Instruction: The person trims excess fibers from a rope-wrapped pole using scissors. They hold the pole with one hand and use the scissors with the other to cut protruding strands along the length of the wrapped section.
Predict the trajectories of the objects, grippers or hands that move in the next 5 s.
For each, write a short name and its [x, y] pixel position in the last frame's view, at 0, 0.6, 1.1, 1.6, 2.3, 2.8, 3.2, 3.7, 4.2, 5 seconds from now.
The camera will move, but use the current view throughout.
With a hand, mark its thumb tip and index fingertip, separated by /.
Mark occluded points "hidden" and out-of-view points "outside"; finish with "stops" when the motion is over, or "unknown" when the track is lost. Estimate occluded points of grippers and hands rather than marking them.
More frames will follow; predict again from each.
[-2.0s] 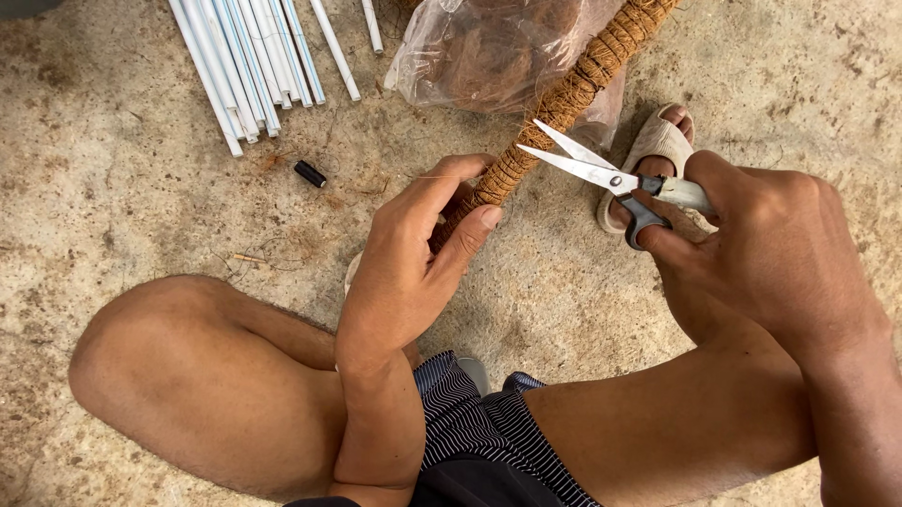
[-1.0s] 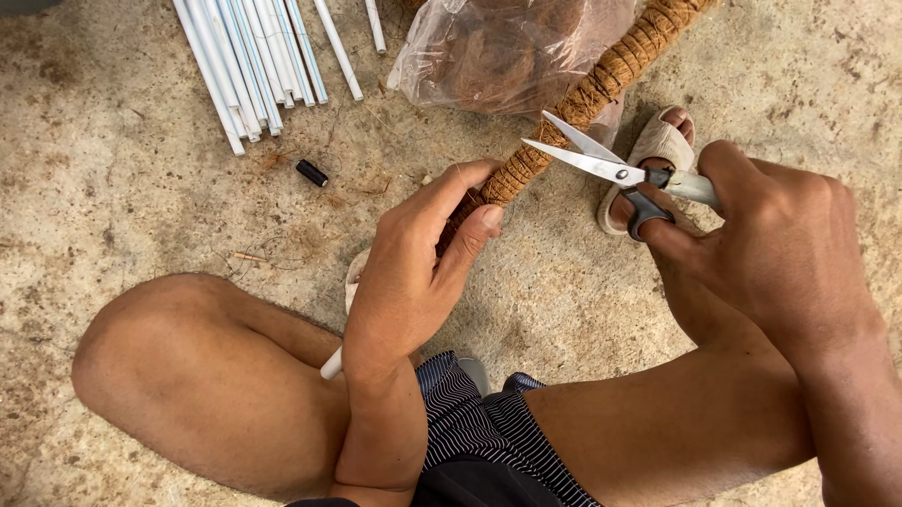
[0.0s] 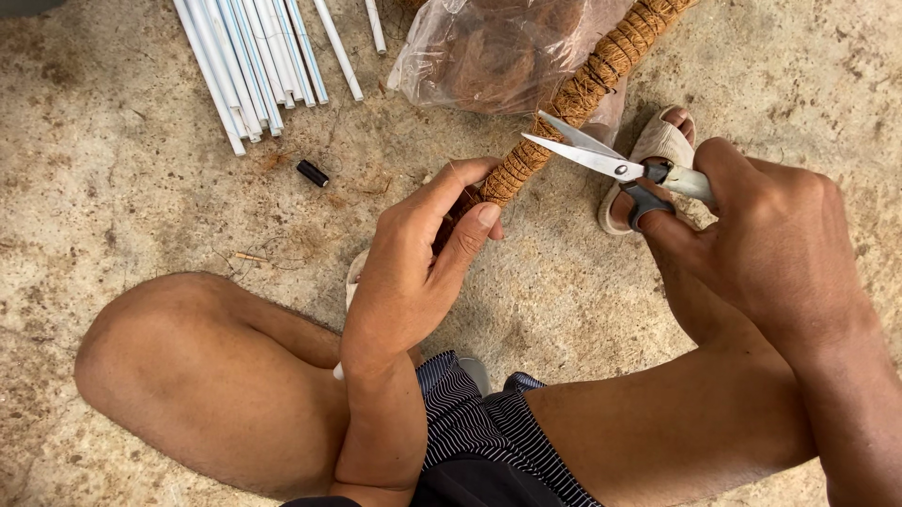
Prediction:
scissors with gray and white handles: [624, 170] [632, 167] [628, 177] [624, 180] [624, 167] [636, 168] [623, 171] [605, 194] [615, 189] [590, 195]
left hand: [499, 212]/[505, 170] [509, 214]/[499, 169] [503, 216]/[502, 179] [490, 201]/[502, 168] [502, 210]/[503, 176] [502, 209]/[498, 168] [510, 219]/[504, 177] [502, 211]/[499, 162] [501, 215]/[497, 142] [517, 221]/[497, 145]
right hand: [654, 209]/[708, 201] [653, 215]/[718, 193] [655, 223]/[718, 191] [659, 207]/[703, 196] [657, 202]/[711, 199] [658, 210]/[720, 191] [658, 199]/[706, 198] [634, 230]/[688, 196] [637, 238]/[694, 205] [637, 229]/[657, 204]

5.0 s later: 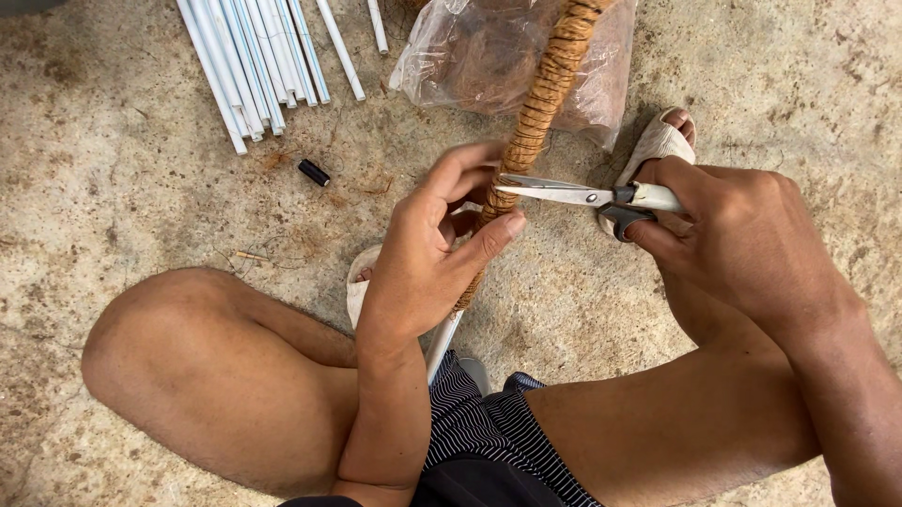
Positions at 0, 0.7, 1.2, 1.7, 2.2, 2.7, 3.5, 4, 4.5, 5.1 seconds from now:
brown fiber-wrapped pole: [517, 162] [526, 158] [444, 152] [462, 163] [494, 172] [496, 174] [488, 170] [486, 151] [491, 131] [505, 128]
scissors with gray and white handles: [595, 197] [612, 184] [574, 235] [558, 258] [549, 255] [544, 250] [539, 260] [599, 161] [607, 120] [624, 85]
left hand: [524, 220]/[505, 144] [499, 195]/[531, 159] [431, 162]/[453, 105] [435, 164]/[498, 133] [469, 163]/[532, 149] [474, 163]/[539, 147] [469, 165]/[520, 139] [494, 181]/[495, 139] [488, 166]/[509, 136] [500, 173]/[510, 139]
right hand: [641, 231]/[662, 207] [641, 214]/[682, 184] [600, 265]/[631, 217] [593, 280]/[593, 222] [576, 290]/[582, 233] [582, 268]/[572, 238] [568, 282]/[565, 261] [610, 207]/[627, 186] [624, 155]/[637, 137] [656, 128]/[699, 116]

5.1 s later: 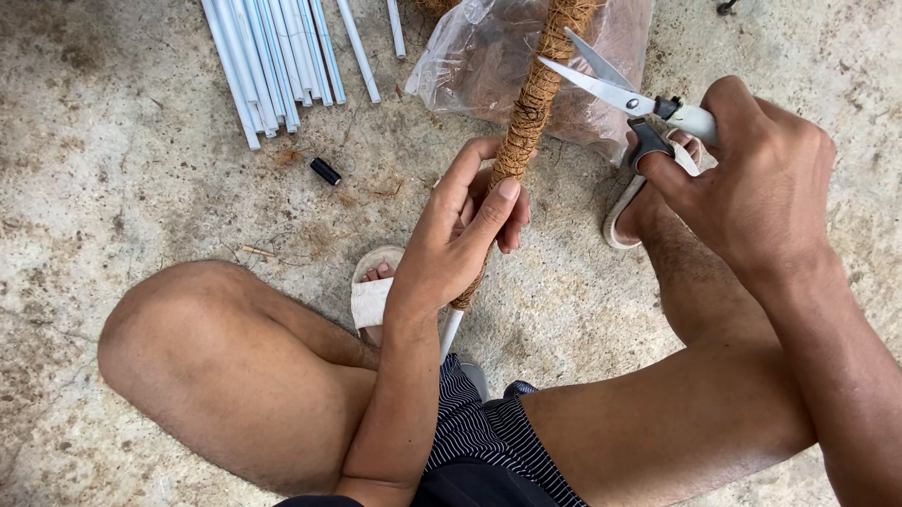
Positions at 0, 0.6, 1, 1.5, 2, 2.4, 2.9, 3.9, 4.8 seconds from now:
scissors with gray and white handles: [636, 104] [649, 93] [652, 90] [643, 111] [648, 107] [642, 105] [641, 107] [628, 109] [620, 112]
left hand: [513, 184]/[524, 151] [530, 201]/[533, 172] [528, 199]/[532, 169] [513, 188]/[518, 161] [511, 189]/[519, 157] [519, 192]/[520, 161] [518, 192]/[526, 161] [517, 182]/[514, 151] [527, 189]/[515, 156]
right hand: [665, 147]/[708, 137] [672, 134]/[708, 135] [685, 134]/[710, 146] [664, 152]/[713, 143] [673, 153]/[715, 140] [663, 155]/[710, 146] [655, 153]/[698, 145] [652, 160]/[696, 152] [652, 158]/[701, 143]

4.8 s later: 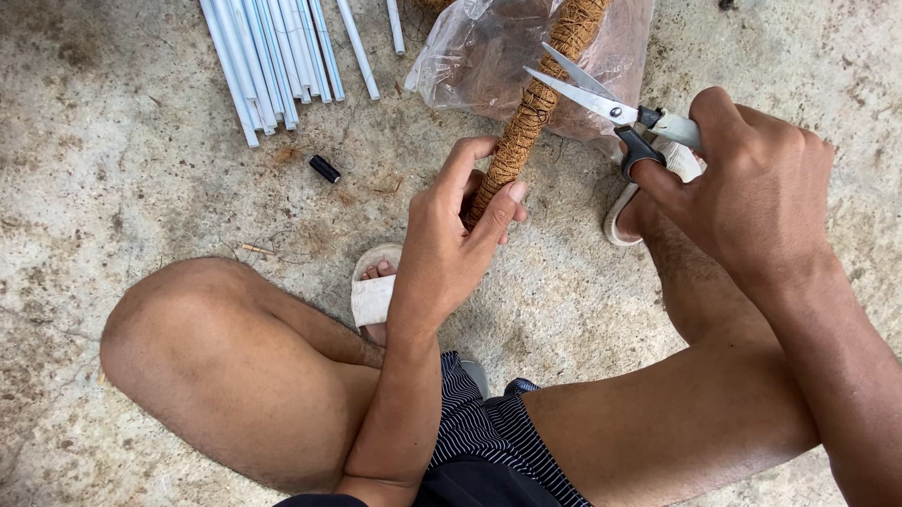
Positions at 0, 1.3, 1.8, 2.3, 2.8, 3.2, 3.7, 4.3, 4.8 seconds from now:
brown fiber-wrapped pole: [520, 138] [503, 138] [515, 142] [519, 143] [520, 139] [524, 138] [517, 138] [544, 147] [543, 147]
scissors with gray and white handles: [619, 113] [611, 156] [605, 158] [605, 147] [625, 153] [626, 153] [664, 110] [673, 101] [676, 103]
left hand: [525, 189]/[514, 156] [513, 182]/[498, 137] [519, 189]/[501, 144] [519, 192]/[512, 150] [502, 188]/[514, 144] [505, 187]/[520, 155] [506, 185]/[539, 179] [516, 199]/[548, 199] [516, 198]/[547, 198]
right hand: [650, 158]/[699, 143] [639, 201]/[667, 181] [632, 205]/[657, 177] [644, 185]/[667, 178] [657, 199]/[682, 180] [654, 200]/[688, 177] [657, 157]/[729, 142] [677, 141]/[729, 137] [670, 138]/[729, 140]

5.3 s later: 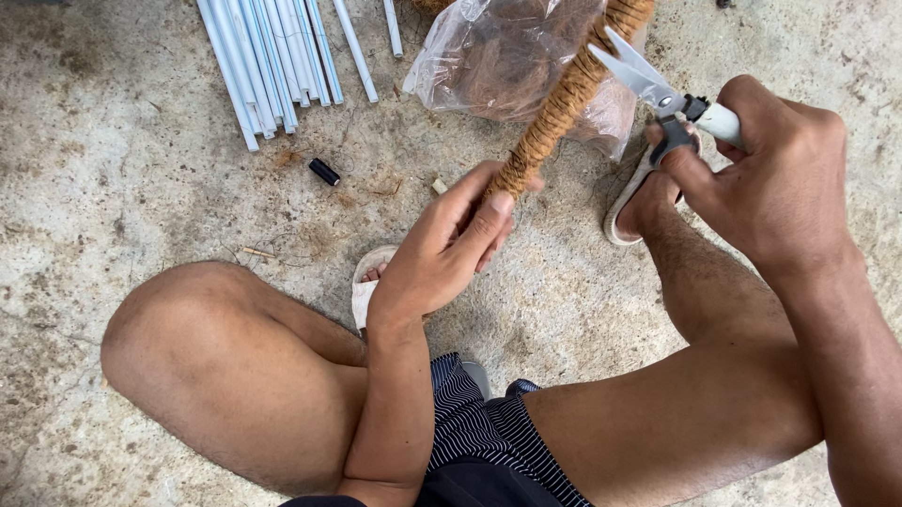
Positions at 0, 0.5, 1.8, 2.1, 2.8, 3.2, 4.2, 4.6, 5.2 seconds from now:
brown fiber-wrapped pole: [536, 145] [525, 138] [524, 143] [529, 143] [525, 141] [511, 136] [532, 142] [524, 136] [520, 138]
scissors with gray and white handles: [667, 100] [665, 92] [653, 110] [655, 107] [660, 93] [652, 112] [646, 110] [672, 104] [632, 120]
left hand: [507, 199]/[538, 186] [505, 197]/[510, 164] [480, 186]/[532, 178] [486, 188]/[532, 179] [483, 186]/[533, 180] [470, 176]/[526, 174] [507, 198]/[512, 166] [504, 189]/[505, 153] [497, 189]/[507, 156]
right hand: [678, 129]/[719, 144] [670, 131]/[720, 140] [655, 150]/[714, 150] [664, 147]/[717, 148] [695, 128]/[732, 134] [644, 152]/[714, 144] [668, 155]/[721, 146] [685, 146]/[728, 144] [661, 160]/[712, 142]

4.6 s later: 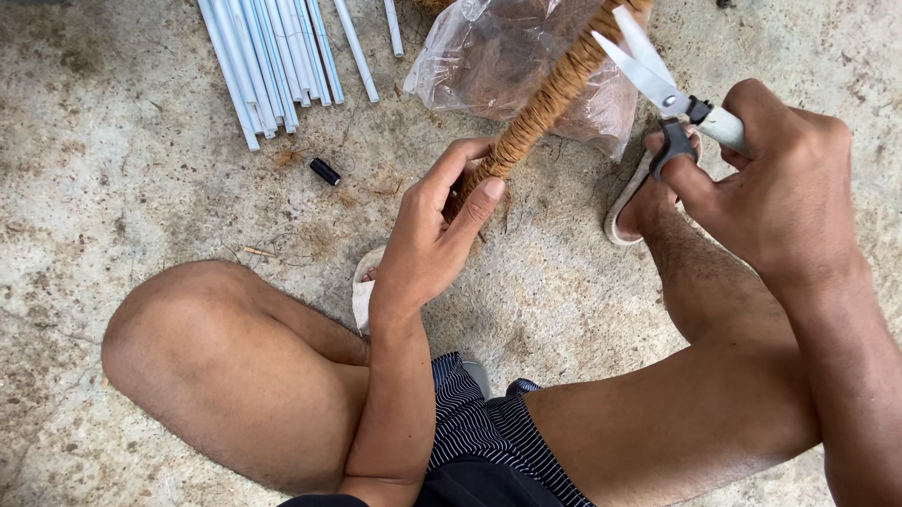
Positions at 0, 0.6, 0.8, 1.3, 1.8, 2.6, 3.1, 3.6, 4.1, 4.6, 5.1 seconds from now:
brown fiber-wrapped pole: [523, 134] [519, 136] [524, 137] [510, 137] [501, 136] [518, 143] [500, 139] [501, 139] [507, 139] [502, 141] [518, 143]
scissors with gray and white handles: [672, 101] [632, 118] [640, 113] [617, 137] [616, 144] [588, 155] [594, 161] [595, 159] [591, 165] [598, 171] [604, 142]
left hand: [503, 187]/[504, 151] [496, 187]/[507, 153] [500, 193]/[505, 154] [505, 189]/[497, 136] [493, 180]/[497, 135] [502, 190]/[512, 170] [494, 183]/[498, 127] [495, 185]/[493, 128] [497, 190]/[497, 133] [491, 187]/[488, 132] [512, 193]/[496, 153]
right hand: [685, 143]/[728, 141] [661, 157]/[712, 139] [678, 137]/[711, 138] [625, 200]/[708, 154] [627, 188]/[694, 166] [640, 178]/[671, 174] [631, 197]/[671, 176] [636, 196]/[659, 175] [636, 200]/[659, 179] [644, 207]/[678, 171] [627, 197]/[686, 157]

